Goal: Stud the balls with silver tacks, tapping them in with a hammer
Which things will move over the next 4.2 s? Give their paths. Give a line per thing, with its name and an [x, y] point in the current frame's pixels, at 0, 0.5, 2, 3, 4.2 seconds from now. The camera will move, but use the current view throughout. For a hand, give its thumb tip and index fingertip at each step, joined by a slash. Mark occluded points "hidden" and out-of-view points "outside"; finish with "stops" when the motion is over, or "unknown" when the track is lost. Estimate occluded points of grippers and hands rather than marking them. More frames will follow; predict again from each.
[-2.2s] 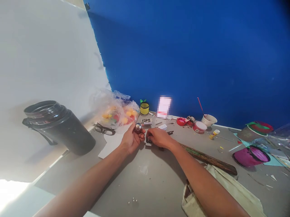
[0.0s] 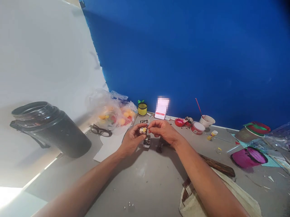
left hand: [147, 135]/[147, 126] [148, 135]/[148, 127] [146, 132]/[147, 126] [146, 136]/[145, 132] [146, 137]/[149, 132]
right hand: [149, 130]/[148, 129] [147, 132]/[147, 131] [149, 129]/[150, 129] [149, 129]/[150, 129] [146, 134]/[146, 135]

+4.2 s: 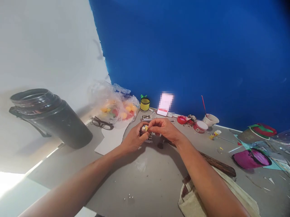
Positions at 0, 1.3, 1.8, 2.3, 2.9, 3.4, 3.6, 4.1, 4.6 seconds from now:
small ball studded with silver tacks: [145, 129] [144, 130] [144, 128] [141, 124] [143, 126] [144, 126] [145, 126] [145, 125] [142, 122]
claw hammer with wooden handle: [203, 157] [203, 157] [203, 157] [191, 146] [199, 136] [191, 131] [199, 139] [201, 150] [191, 150]
left hand: [148, 132]/[152, 127] [146, 135]/[147, 132] [149, 132]/[149, 127] [146, 129]/[145, 122] [149, 131]/[149, 124] [149, 133]/[151, 128] [150, 132]/[152, 124] [145, 124]/[147, 122] [145, 125]/[144, 116]
right hand: [148, 129]/[149, 130] [146, 132]/[147, 132] [155, 132]/[159, 134] [173, 137]/[177, 136] [159, 120]/[157, 116] [158, 122]/[155, 119] [166, 121]/[166, 123] [168, 139]/[174, 140] [167, 140]/[173, 141]

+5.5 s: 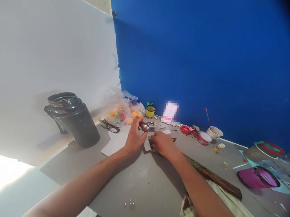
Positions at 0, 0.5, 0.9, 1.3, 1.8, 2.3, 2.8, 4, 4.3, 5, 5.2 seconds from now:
small ball studded with silver tacks: [145, 127] [145, 124] [143, 125] [149, 127] [149, 128] [150, 128] [149, 129] [148, 132] [148, 132] [146, 131] [145, 131]
left hand: [145, 132]/[144, 118] [143, 119]/[149, 127] [142, 119]/[149, 130] [146, 128]/[152, 125] [152, 136]/[150, 123] [153, 133]/[149, 125] [150, 133]/[150, 125] [150, 136]/[151, 128] [150, 136]/[151, 129] [149, 135]/[148, 127] [149, 136]/[148, 128]
right hand: [154, 144]/[153, 143] [153, 145]/[152, 147] [154, 146]/[153, 147] [154, 145]/[152, 145] [153, 145]/[152, 145] [156, 133]/[156, 134] [159, 131]/[158, 132] [152, 134]/[153, 135] [151, 134]/[153, 136] [149, 132]/[151, 134] [149, 131]/[151, 134]

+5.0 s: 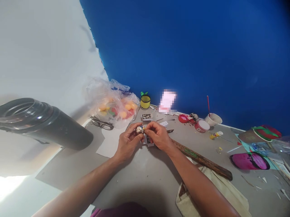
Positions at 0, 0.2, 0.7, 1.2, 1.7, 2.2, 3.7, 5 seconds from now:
claw hammer with wooden handle: [193, 155] [193, 155] [193, 155] [186, 153] [190, 132] [182, 128] [188, 150] [203, 178]
left hand: [143, 134]/[143, 124] [144, 134]/[143, 125] [141, 130]/[143, 123] [139, 127]/[142, 124] [140, 128]/[143, 124] [142, 130]/[148, 129] [138, 127]/[147, 128] [140, 134]/[145, 124]
right hand: [144, 130]/[146, 132] [144, 130]/[146, 131] [155, 137]/[161, 136] [168, 146]/[173, 141] [173, 124]/[173, 122] [161, 127]/[155, 119] [170, 133]/[174, 134] [151, 137]/[149, 139]

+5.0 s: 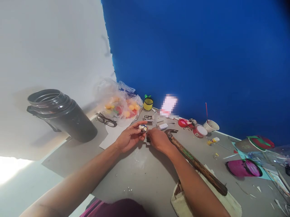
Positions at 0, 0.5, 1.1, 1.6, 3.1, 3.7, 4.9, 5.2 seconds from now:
left hand: [142, 131]/[147, 123] [144, 132]/[146, 124] [147, 134]/[148, 126] [147, 136]/[145, 127] [148, 136]/[148, 127] [147, 135]/[148, 127] [147, 133]/[148, 124] [148, 133]/[149, 123]
right hand: [151, 137]/[149, 138] [151, 133]/[147, 135] [151, 131]/[151, 130] [151, 132]/[150, 130] [150, 131]/[151, 132] [148, 132]/[149, 133] [152, 130]/[152, 131] [172, 144]/[178, 140]

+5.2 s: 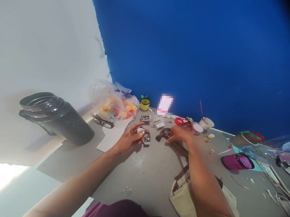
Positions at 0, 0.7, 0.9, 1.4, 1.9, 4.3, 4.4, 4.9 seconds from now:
small ball studded with silver tacks: [140, 131] [141, 131] [142, 133] [142, 131] [142, 131] [125, 158] [125, 153] [143, 133]
claw hammer with wooden handle: [184, 151] [183, 129] [187, 136] [183, 130] [193, 146] [185, 145] stops
left hand: [144, 133]/[145, 123] [145, 133]/[145, 127] [146, 135]/[147, 129] [146, 135]/[147, 130] [145, 136]/[147, 126] [134, 166]/[131, 171] [136, 159]/[133, 162] [146, 134]/[144, 137]
right hand: [169, 143]/[175, 139] [166, 128]/[165, 127] [161, 127]/[157, 124] [162, 125]/[155, 119] [167, 136]/[169, 135] [177, 124]/[176, 128] [174, 125]/[173, 129] [167, 127]/[168, 131]

